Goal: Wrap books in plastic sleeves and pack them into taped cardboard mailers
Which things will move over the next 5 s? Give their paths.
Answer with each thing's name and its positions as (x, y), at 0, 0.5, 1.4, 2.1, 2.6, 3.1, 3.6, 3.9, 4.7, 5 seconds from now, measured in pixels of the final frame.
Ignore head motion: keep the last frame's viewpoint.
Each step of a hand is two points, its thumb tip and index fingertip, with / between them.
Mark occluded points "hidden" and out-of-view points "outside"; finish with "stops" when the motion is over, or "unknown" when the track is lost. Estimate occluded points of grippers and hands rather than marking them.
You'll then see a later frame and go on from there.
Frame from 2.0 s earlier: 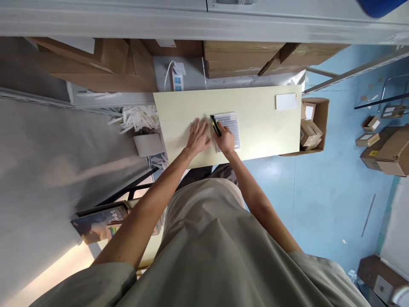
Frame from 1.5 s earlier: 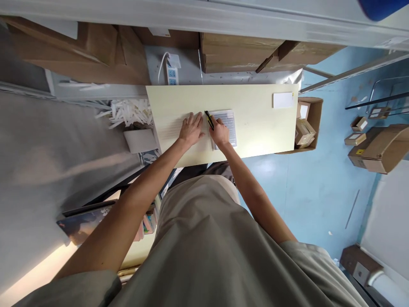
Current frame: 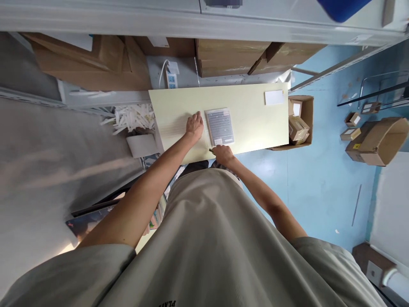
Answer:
yellow and black utility knife: (213, 151) (235, 131) outside outside stops
grey book in plastic sleeve: (220, 127) (219, 128) (225, 127) (229, 128) (248, 112) (265, 109) (253, 105) (263, 106) (247, 121) (228, 127)
left hand: (208, 130)/(203, 116) (213, 135)/(209, 116) (224, 110)/(216, 98) (225, 139)/(221, 132) (227, 121)/(217, 115) (262, 117)/(250, 111) (255, 128)/(249, 109) (256, 113)/(240, 96) (254, 126)/(242, 115) (230, 131)/(223, 122)
right hand: (219, 153)/(214, 153) (235, 138)/(235, 126) (274, 9)/(267, 6) (232, 128)/(236, 129) (255, 114)/(249, 111) (281, 107)/(263, 105) (260, 111)/(252, 119) (283, 99)/(265, 110) (259, 115)/(248, 125) (236, 125)/(229, 124)

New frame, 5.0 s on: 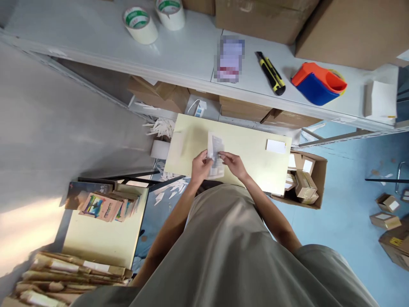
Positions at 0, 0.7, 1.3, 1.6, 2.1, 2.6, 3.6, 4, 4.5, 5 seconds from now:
grey book in plastic sleeve: (215, 155) (186, 134) stops
cardboard mailer box with white labels: hidden hidden outside outside outside outside outside (102, 287) (160, 234) (201, 193)
left hand: (215, 159)/(214, 151) (176, 138)/(178, 131) (159, 150)/(164, 148) (133, 200)/(136, 202) outside outside outside outside (95, 294)/(102, 278) (153, 219)/(154, 208)

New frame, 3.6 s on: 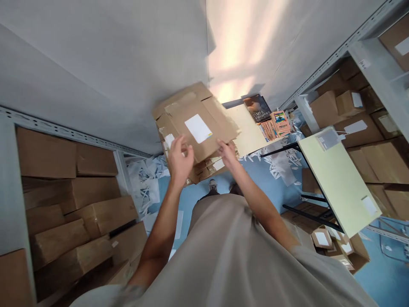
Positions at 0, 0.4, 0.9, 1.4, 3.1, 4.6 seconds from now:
cardboard mailer box with white labels: (197, 126) (265, 147) (303, 160) (335, 169) (382, 170) (397, 168)
left hand: (192, 145)/(187, 134) (221, 142)/(215, 131) (283, 146)/(275, 144) (322, 150)/(313, 147) (379, 152)/(370, 145) (375, 160)/(382, 147)
right hand: (218, 138)/(221, 140) (296, 164)/(295, 164) (337, 177)/(332, 175) (364, 192)/(359, 190) outside/(393, 181) (403, 187)/(395, 187)

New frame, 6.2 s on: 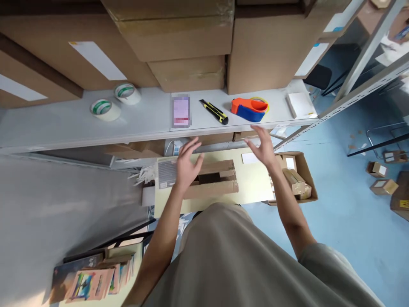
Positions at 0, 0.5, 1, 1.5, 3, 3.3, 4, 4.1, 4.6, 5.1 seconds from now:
cardboard mailer box with white labels: (212, 178) (212, 178) (212, 178) (173, 189) (196, 180) (204, 179) (202, 190) (201, 189) (203, 183) (207, 183)
orange and blue tape dispenser: (250, 108) (245, 121) (214, 166) (192, 183) (169, 186) (169, 187) (175, 187) (182, 186) (216, 181) (219, 183)
left hand: (202, 153)/(202, 144) (236, 146)/(233, 138) (207, 184)/(203, 179) (152, 186)/(174, 182) (185, 177)/(188, 184) (194, 180)/(194, 179) (197, 189)/(194, 172) (195, 189)/(194, 174) (195, 189)/(194, 176) (192, 183)/(193, 189)
right hand: (244, 140)/(247, 128) (240, 131)/(244, 121) (208, 181)/(214, 172) (183, 197)/(196, 186) (151, 195)/(179, 191) (153, 196)/(180, 191) (163, 196)/(184, 191) (169, 195)/(191, 190) (209, 187)/(225, 184) (214, 188)/(227, 186)

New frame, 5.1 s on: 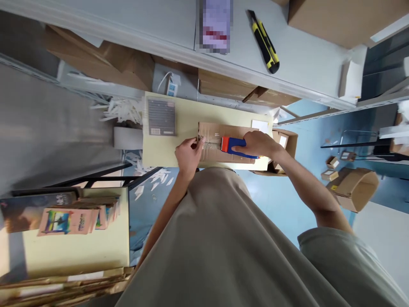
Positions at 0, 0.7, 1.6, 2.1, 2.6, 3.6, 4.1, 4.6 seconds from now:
cardboard mailer box with white labels: (222, 143) (221, 145) (243, 144) (243, 144) (231, 144) (215, 132) (222, 127) (224, 129)
orange and blue tape dispenser: (238, 147) (284, 151) (306, 102) (312, 55) stops
left hand: (203, 138)/(201, 145) (195, 139)/(193, 140) (298, 126)/(306, 99) (275, 114)/(274, 92) (205, 143)/(199, 145) (185, 151)/(187, 144) (188, 128)/(182, 122) (191, 140)/(184, 136)
right hand: (232, 150)/(246, 151) (279, 154)/(293, 158) (302, 113)/(302, 110) (305, 68)/(310, 51) (246, 144)/(245, 144) (239, 149)/(235, 146) (245, 136)/(244, 130) (244, 144)/(239, 140)

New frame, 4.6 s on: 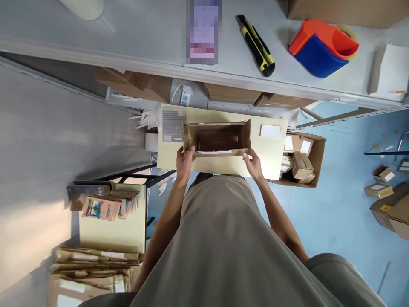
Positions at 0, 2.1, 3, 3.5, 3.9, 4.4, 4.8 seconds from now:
grey book in plastic sleeve: (173, 125) (145, 133) (225, 126) (225, 134) (224, 137) (209, 134) (209, 134)
cardboard mailer box with white labels: (217, 138) (195, 129) (220, 138) (222, 133) (221, 132) (216, 127) (213, 132)
left hand: (191, 147)/(188, 143) (136, 133)/(146, 133) (204, 128)/(210, 120) (209, 138)/(214, 131) (212, 141)/(217, 138) (203, 143)/(192, 119) (208, 151)/(201, 131)
right hand: (243, 152)/(242, 147) (152, 143)/(165, 138) (236, 144)/(237, 134) (233, 146)/(237, 130) (234, 145)/(238, 129) (237, 121)/(238, 111) (228, 119)/(235, 112)

